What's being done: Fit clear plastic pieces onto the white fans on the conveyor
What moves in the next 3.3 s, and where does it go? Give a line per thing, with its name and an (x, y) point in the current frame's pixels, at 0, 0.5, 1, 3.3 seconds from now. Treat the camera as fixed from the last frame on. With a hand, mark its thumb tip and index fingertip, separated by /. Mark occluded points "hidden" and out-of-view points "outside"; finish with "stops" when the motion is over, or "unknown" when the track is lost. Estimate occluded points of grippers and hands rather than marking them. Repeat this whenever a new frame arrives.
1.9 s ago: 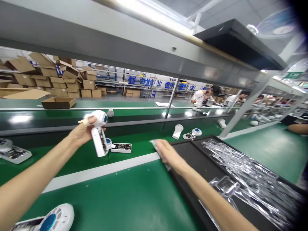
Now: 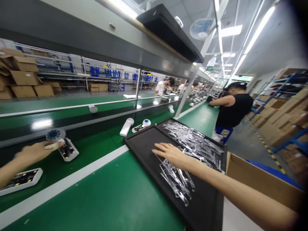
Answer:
white handheld fan: (20, 180) (20, 180) (52, 150) outside
white handheld fan: (127, 126) (127, 126) (127, 126) (69, 137)
clear plastic piece: hidden (165, 160) (93, 147) hidden
right hand: (168, 156)/(152, 151) (174, 157)/(161, 156) (104, 158)/(102, 136) (160, 160)/(153, 148)

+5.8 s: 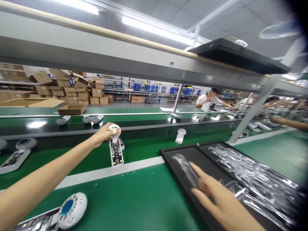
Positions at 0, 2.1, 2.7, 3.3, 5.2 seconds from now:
white handheld fan: (180, 135) (180, 135) (162, 137) (180, 131) (91, 144)
white handheld fan: (59, 216) hidden hidden hidden (67, 215)
clear plastic piece: hidden (227, 198) (229, 173) (165, 140) hidden
right hand: (195, 188)/(189, 167) (234, 183)/(241, 189) (230, 178)/(224, 171) (165, 146)/(169, 133) unknown

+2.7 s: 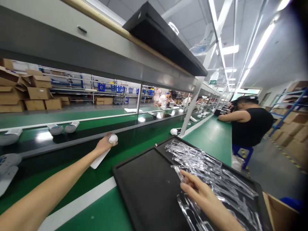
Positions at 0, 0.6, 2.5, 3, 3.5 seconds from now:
white handheld fan: (104, 151) (54, 177) hidden hidden hidden
clear plastic piece: (180, 175) (101, 162) hidden hidden hidden
clear plastic piece: hidden hidden hidden (88, 227) outside
left hand: (118, 143)/(114, 135) (91, 132)/(97, 129) unknown
right hand: (180, 182)/(176, 172) (97, 173)/(109, 147) unknown

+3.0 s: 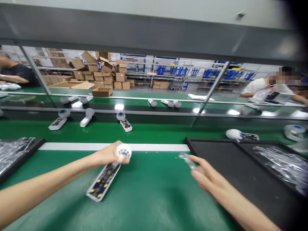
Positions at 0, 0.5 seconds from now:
white handheld fan: (110, 171) (154, 136)
clear plastic piece: (188, 161) (155, 145)
left hand: (130, 161)/(128, 152) (164, 128)/(154, 125)
right hand: (194, 168)/(188, 159) (155, 153)/(159, 138)

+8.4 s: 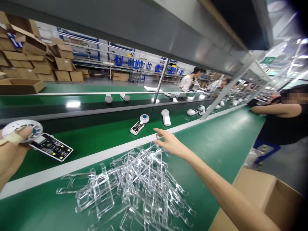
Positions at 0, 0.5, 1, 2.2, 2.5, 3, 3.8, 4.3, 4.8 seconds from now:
white handheld fan: (140, 124) (140, 124) (140, 124) (140, 124) (140, 124) (140, 124) (56, 135) (30, 140) (3, 150)
clear plastic piece: (158, 139) (190, 154) (180, 148) (50, 143) (41, 143) hidden hidden hidden hidden
clear plastic piece: (75, 183) (75, 183) (75, 183) (75, 183) (75, 183) (60, 190) (82, 140) (75, 143) (74, 139)
right hand: (157, 140)/(154, 130) (198, 157)/(200, 154) (177, 151)/(179, 144) (69, 125)/(65, 134) (51, 137)/(57, 147) (74, 193)/(70, 190) (74, 141)/(81, 127) (77, 147)/(75, 127) (91, 118)/(82, 134)

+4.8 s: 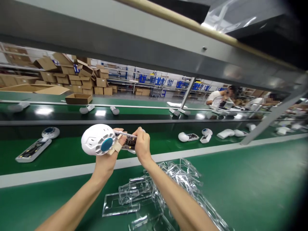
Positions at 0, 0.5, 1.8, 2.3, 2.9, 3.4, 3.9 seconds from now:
white handheld fan: (109, 141) (99, 134) (40, 137) stops
white handheld fan: (160, 138) (160, 138) (30, 146) (56, 140) (87, 142) (94, 140) (83, 144)
white handheld fan: (188, 137) (188, 137) (188, 137) (188, 137) (188, 137) (188, 137) (148, 141)
clear plastic piece: (120, 203) (120, 203) (66, 223) (100, 146) (118, 140) hidden hidden
clear plastic piece: hidden hidden (130, 191) (130, 191) (130, 191) (132, 191) (149, 175)
left hand: (124, 138)/(122, 132) (109, 129)/(102, 128) (70, 115)/(85, 117) (84, 121)/(93, 118) (114, 132)/(112, 127) (104, 131)/(97, 130) (138, 149)/(135, 138)
right hand: (141, 127)/(132, 139) (113, 184)/(118, 176) (85, 221)/(81, 194) (99, 159)/(106, 136) (129, 125)/(121, 136) (137, 188)/(138, 177) (135, 180)/(140, 175)

